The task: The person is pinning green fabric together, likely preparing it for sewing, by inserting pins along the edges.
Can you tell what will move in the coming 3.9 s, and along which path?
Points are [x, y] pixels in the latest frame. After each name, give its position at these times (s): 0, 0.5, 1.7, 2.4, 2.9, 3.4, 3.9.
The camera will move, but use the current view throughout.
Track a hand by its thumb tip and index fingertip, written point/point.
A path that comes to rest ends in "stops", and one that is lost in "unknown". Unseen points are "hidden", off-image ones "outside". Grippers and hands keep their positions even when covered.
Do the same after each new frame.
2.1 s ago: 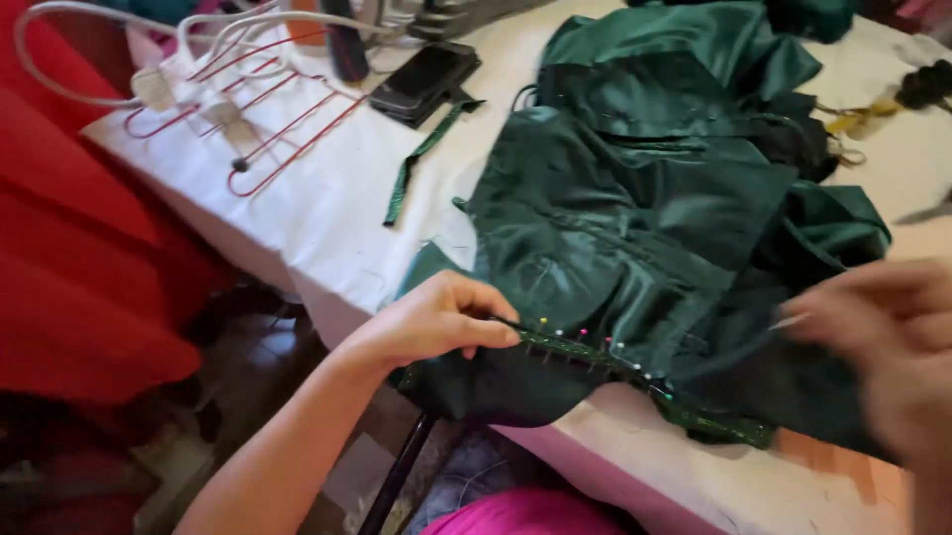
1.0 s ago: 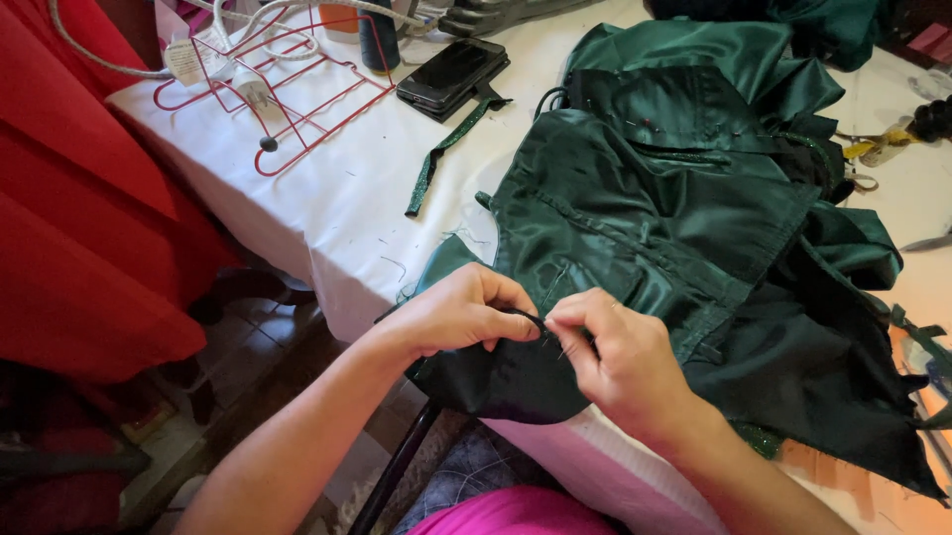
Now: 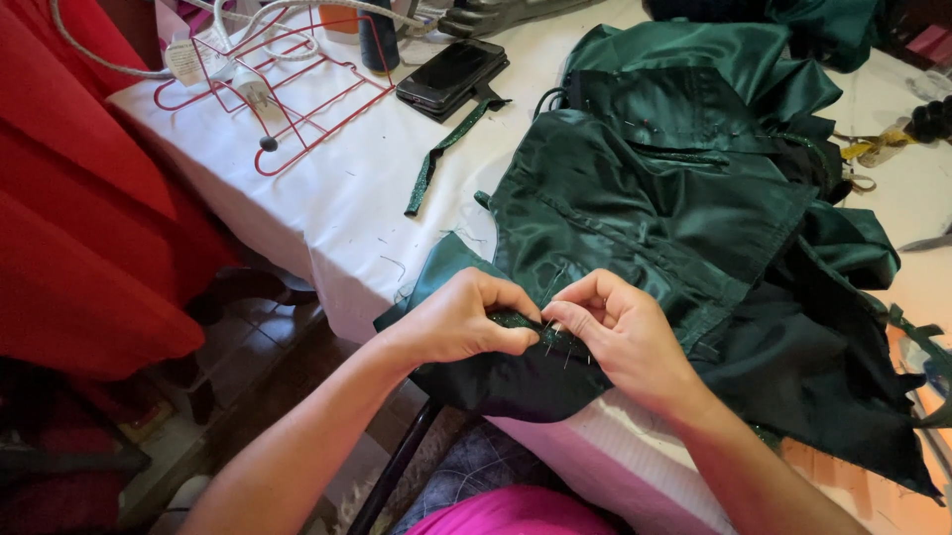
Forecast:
dark green satin garment: [677, 239] [678, 241] [668, 235] [659, 248] [655, 244] [651, 242] [647, 239]
long glittery green trim strip: [558, 337] [563, 344] [516, 336] [574, 364] [563, 366] [553, 367] [543, 369]
left hand: [529, 338]/[543, 325] [530, 343]/[543, 329] [503, 354]/[507, 333] [474, 350]/[478, 342] unknown
right hand: [553, 304]/[550, 300] [551, 304]/[547, 303] [529, 354]/[524, 344] outside outside outside outside

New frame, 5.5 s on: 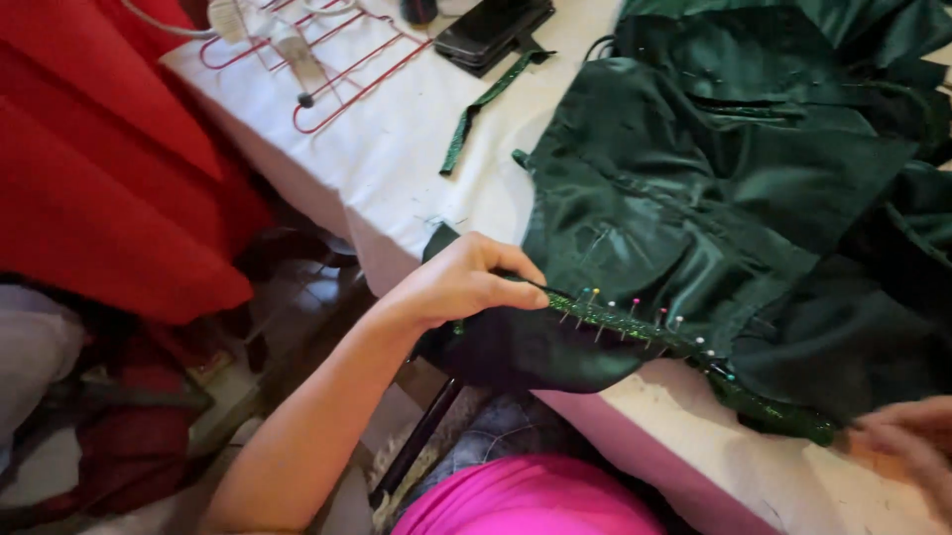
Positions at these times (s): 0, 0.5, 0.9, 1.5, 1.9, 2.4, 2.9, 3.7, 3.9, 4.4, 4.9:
dark green satin garment: [729, 201] [727, 193] [722, 191] [722, 191] [722, 191] [722, 192] [725, 194] [715, 199] [723, 195] [701, 198] [724, 201]
long glittery green trim strip: [654, 336] [650, 337] [566, 306] [555, 301] [552, 302] [565, 313] [563, 321] [521, 310] [517, 307] [575, 339] [615, 336]
blue-headed sewing pin: hidden [677, 276] [570, 283] [564, 285] [559, 285] [558, 288] [551, 292] hidden hidden hidden [481, 309]
left hand: [545, 300]/[543, 296] [540, 305]/[542, 298] [542, 305]/[541, 299] [542, 304]/[541, 303] [538, 298]/[539, 289] [527, 309]/[539, 298] [523, 316]/[539, 302] [504, 329]/[511, 304] [501, 322]/[508, 304] [472, 318]/[466, 314] unknown
right hand: [863, 422]/[862, 423] [683, 281]/[680, 266] [561, 284]/[575, 278] [559, 290]/[566, 284] [554, 282]/[553, 279] [551, 276]/[551, 271] [543, 290]/[541, 284] [532, 324]/[529, 313] [531, 320]/[528, 308] [897, 266]/[895, 224] outside

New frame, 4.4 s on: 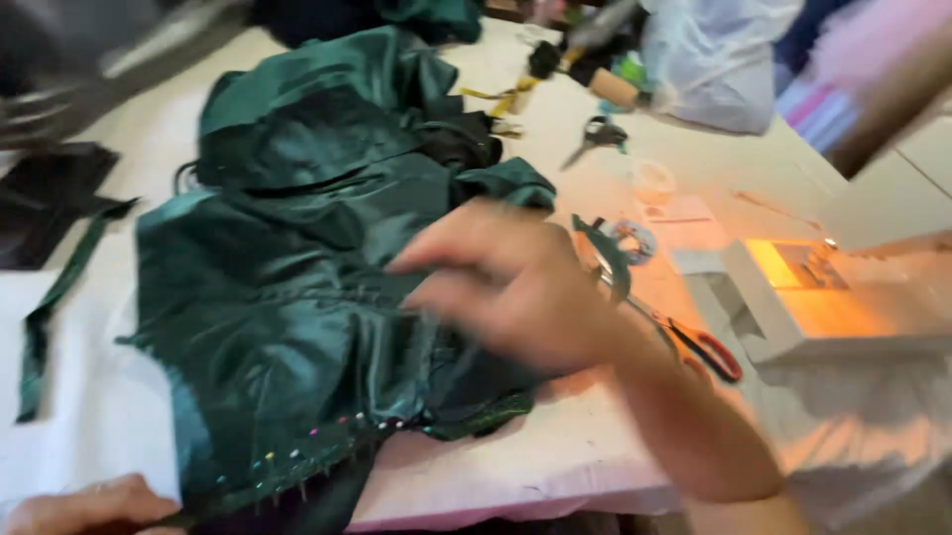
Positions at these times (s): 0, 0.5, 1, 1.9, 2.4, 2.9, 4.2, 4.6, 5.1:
dark green satin garment: [357, 265] [360, 268] [364, 272] [275, 319] [289, 310] [304, 306] [316, 291] stops
long glittery green trim strip: [327, 458] [346, 440] [370, 417] [193, 508] [205, 505] [198, 514] [237, 501] [177, 534] outside
pink-headed sewing pin: hidden [628, 216] [536, 273] [179, 496] [188, 496] [175, 511] [194, 485] hidden hidden
right hand: [432, 300]/[414, 269] [631, 219]/[629, 216] [584, 186]/[571, 178] [177, 483]/[185, 468] [184, 479]/[188, 471] [185, 497]/[186, 509] [191, 486]/[199, 471] [220, 533]/[182, 477] [202, 534]/[167, 497]

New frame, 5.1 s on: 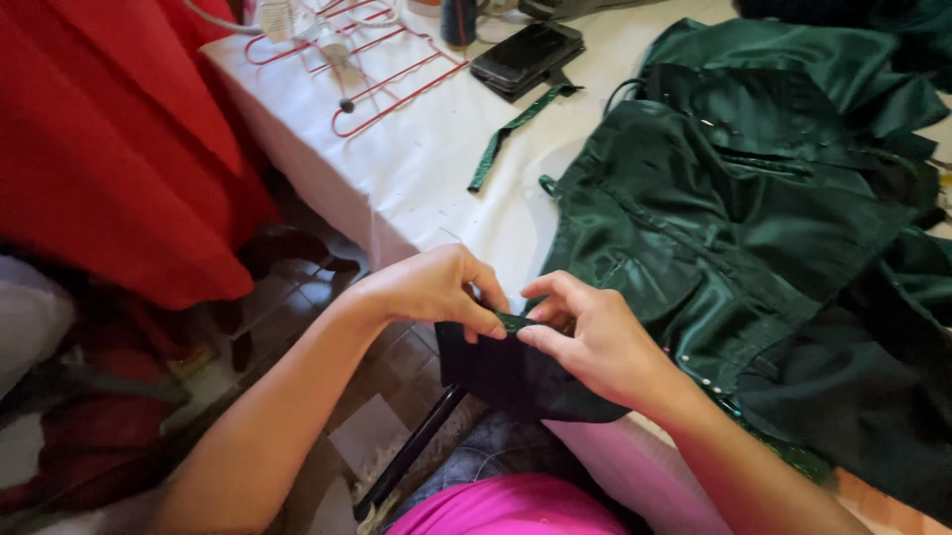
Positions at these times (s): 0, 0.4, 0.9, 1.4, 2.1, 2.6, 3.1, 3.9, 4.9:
dark green satin garment: [747, 238] [715, 241] [729, 250] [742, 253] [730, 248] [740, 249] [757, 238] [842, 227] [842, 203]
long glittery green trim strip: [513, 324] [562, 359] [578, 360] [586, 365] [584, 359] [587, 360] [631, 357] [808, 289] [713, 245]
ball-headed sewing pin: hidden hidden hidden hidden outside outside hidden hidden [719, 220]
left hand: [502, 334]/[509, 317] [460, 329]/[462, 330] [467, 328]/[470, 320] [472, 334]/[472, 338] [468, 325]/[471, 322] [474, 327]/[477, 329] [505, 317]/[509, 315] [734, 239]/[726, 237] [679, 247]/[687, 244]
right hand: [529, 337]/[523, 297] [890, 303]/[892, 269] outside outside outside outside unknown

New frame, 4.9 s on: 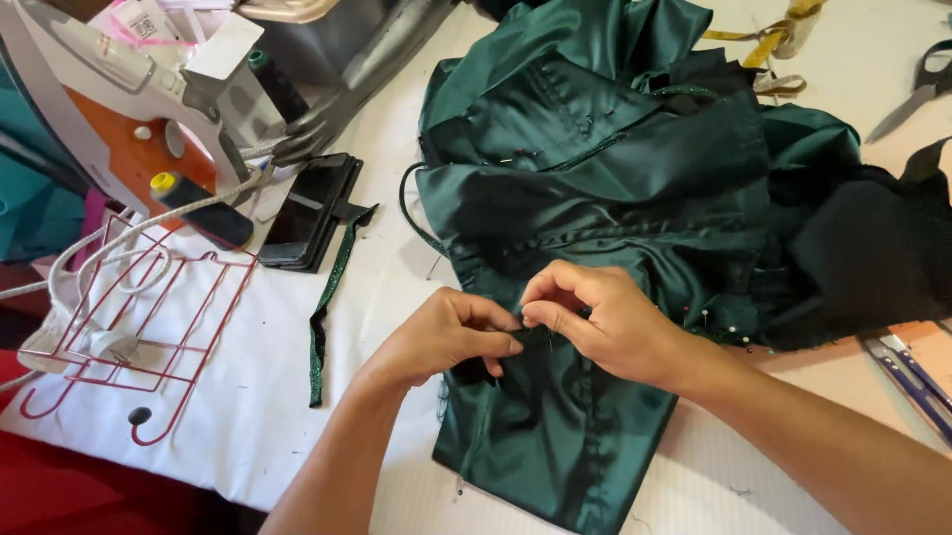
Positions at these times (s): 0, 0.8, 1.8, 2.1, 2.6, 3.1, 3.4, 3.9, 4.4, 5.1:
long glittery green trim strip: [538, 334] [530, 340] [527, 336] [536, 338] [542, 340] [542, 341] [530, 335] [490, 337] stops
left hand: [514, 349]/[522, 336] [518, 350]/[515, 346] [510, 345]/[517, 333] [516, 351]/[521, 336] [520, 352]/[523, 337] [518, 352]/[526, 335] [514, 347]/[521, 334] [329, 199]/[293, 181] [336, 196]/[299, 190] [464, 289]/[463, 245]
right hand: [526, 306]/[522, 306] [525, 324]/[530, 318] [523, 312]/[523, 313] [523, 310]/[521, 311] [526, 301]/[527, 307] [526, 304]/[528, 314] [528, 315]/[530, 325] [519, 341]/[520, 326] [516, 342]/[522, 333] [517, 357]/[511, 334]

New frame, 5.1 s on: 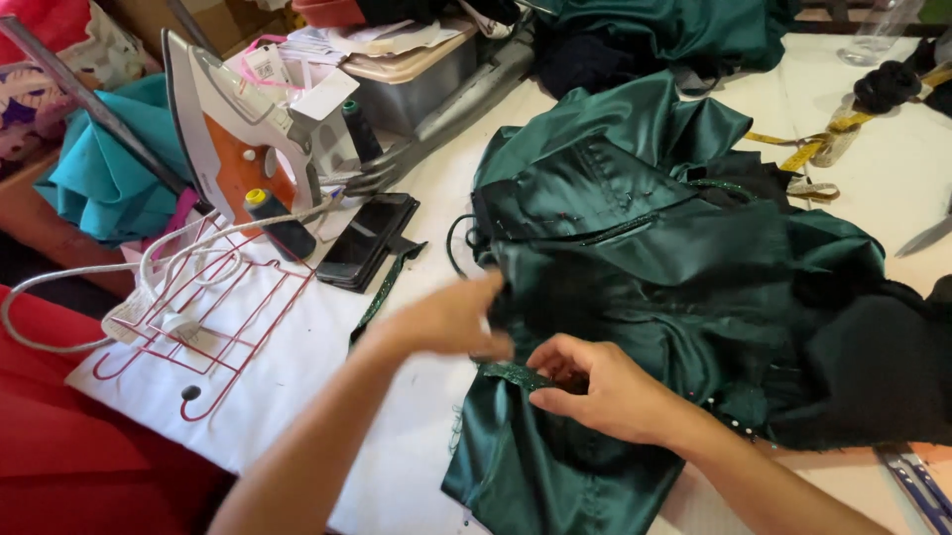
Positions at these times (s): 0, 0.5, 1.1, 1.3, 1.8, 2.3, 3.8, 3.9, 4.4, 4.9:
dark green satin garment: [647, 294] [643, 297] [646, 303] [645, 305] [643, 305] [644, 303] [616, 276] [614, 274] [646, 300] [656, 313]
long glittery green trim strip: [518, 376] [546, 389] [548, 387] [550, 387] [538, 385] [546, 384] [573, 403] [573, 402] [617, 404] [642, 401]
left hand: [495, 328]/[500, 289] [544, 420]/[541, 373] [530, 418]/[544, 369] [538, 415]/[547, 372] [538, 416]/[546, 387] [540, 397]/[544, 381] [483, 382]/[502, 378] [485, 387]/[503, 382] [523, 391]/[520, 393] [538, 388]/[539, 384]
right hand: [534, 398]/[532, 376] [551, 401]/[553, 380] [559, 414]/[543, 359] [561, 414]/[542, 360] [557, 395]/[541, 356] [553, 399]/[541, 358] outside outside outside outside

